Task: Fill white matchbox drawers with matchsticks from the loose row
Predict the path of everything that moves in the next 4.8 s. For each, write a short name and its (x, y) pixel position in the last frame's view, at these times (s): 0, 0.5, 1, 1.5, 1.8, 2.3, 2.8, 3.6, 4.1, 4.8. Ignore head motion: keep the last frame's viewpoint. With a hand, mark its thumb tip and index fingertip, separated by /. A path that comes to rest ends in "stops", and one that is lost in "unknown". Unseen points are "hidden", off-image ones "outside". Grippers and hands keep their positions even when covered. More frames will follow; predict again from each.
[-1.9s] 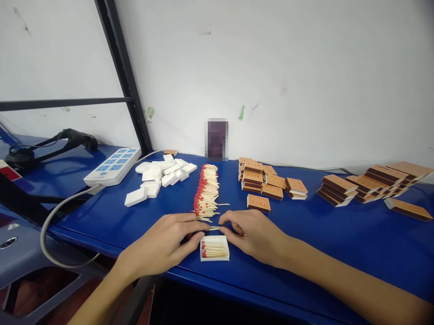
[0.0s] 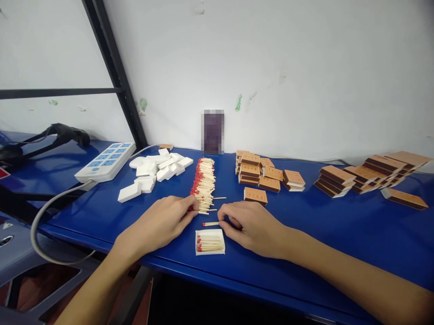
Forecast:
left hand: (197, 210)/(195, 217) (205, 216)/(203, 221) (205, 219)/(205, 224) (203, 222)/(209, 223) (201, 219)/(210, 217) (201, 221)/(210, 223) (193, 220)/(191, 220) (193, 219)/(193, 221) (194, 224)/(209, 223) (195, 222)/(204, 223)
right hand: (226, 223)/(226, 227) (227, 224)/(227, 229) (225, 224)/(218, 227) (226, 222)/(220, 224) (226, 222)/(222, 225) (228, 223)/(222, 226) (226, 224)/(215, 224) stops

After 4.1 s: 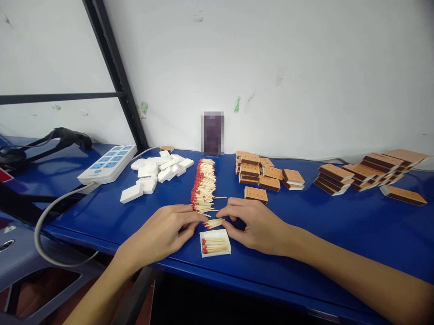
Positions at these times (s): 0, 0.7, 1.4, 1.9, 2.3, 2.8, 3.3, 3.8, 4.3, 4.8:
left hand: (196, 223)/(211, 221) (197, 220)/(206, 221) (194, 216)/(196, 217) (194, 216)/(195, 218) (200, 214)/(198, 225) (211, 214)/(209, 226) (197, 213)/(200, 214) (200, 214)/(203, 215) stops

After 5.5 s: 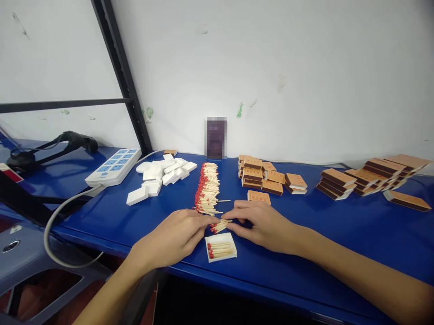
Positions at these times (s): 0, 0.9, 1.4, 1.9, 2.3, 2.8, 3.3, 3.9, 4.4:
small bunch of red-tipped matchsticks: (220, 226) (218, 223) (220, 222) (219, 223) (218, 223) (218, 221) (218, 221) (221, 223) (221, 245)
left hand: (206, 227)/(225, 222) (217, 227)/(221, 223) (217, 226)/(219, 228) (215, 227)/(217, 224) (215, 227)/(215, 228) (214, 227)/(213, 224) (212, 223)/(210, 222) stops
right hand: (229, 225)/(221, 224) (225, 222)/(224, 224) (226, 223)/(219, 222) (228, 223)/(225, 226) (227, 224)/(225, 226) (226, 221)/(224, 222) (226, 220)/(223, 222) (235, 227)/(233, 230) (234, 251)/(231, 252)

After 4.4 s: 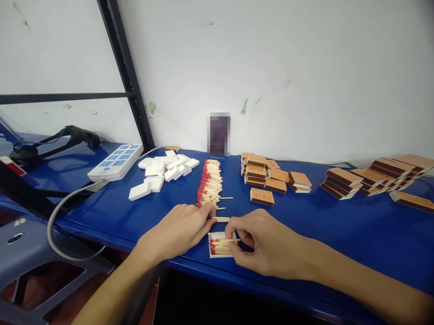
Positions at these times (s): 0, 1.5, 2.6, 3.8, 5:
white matchbox drawer with matches: (224, 245) (226, 245) (232, 239) stops
left hand: (214, 218)/(211, 220) (218, 234)/(217, 237) (205, 214)/(205, 213) (205, 212)/(206, 211) (201, 216)/(211, 217)
right hand: (236, 248)/(234, 249) (236, 232)/(235, 230) (247, 252)/(230, 239) (233, 216)/(219, 207) (234, 214)/(220, 210)

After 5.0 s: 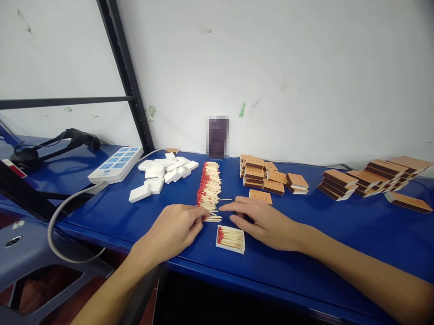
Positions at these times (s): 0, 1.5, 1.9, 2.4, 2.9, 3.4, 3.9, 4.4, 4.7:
right hand: (233, 217)/(220, 212) (224, 215)/(225, 221) (223, 214)/(225, 220) (220, 213)/(222, 217) (223, 213)/(214, 216) (224, 213)/(221, 217) (223, 215)/(224, 219) (222, 215)/(224, 219) (220, 214)/(220, 219)

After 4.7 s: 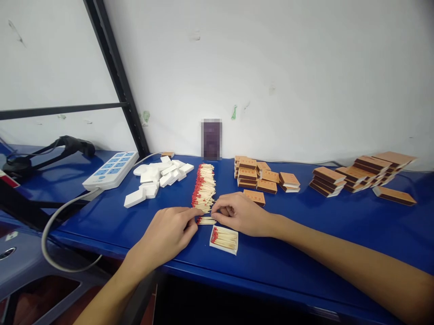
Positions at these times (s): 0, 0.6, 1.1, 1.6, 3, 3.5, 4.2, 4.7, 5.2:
left hand: (193, 219)/(205, 214) (192, 218)/(205, 210) (194, 219)/(205, 213) (195, 219)/(207, 215) (195, 219)/(205, 218) (203, 222)/(206, 218) (205, 224)/(207, 217) (205, 224)/(206, 217) (204, 221)/(204, 223)

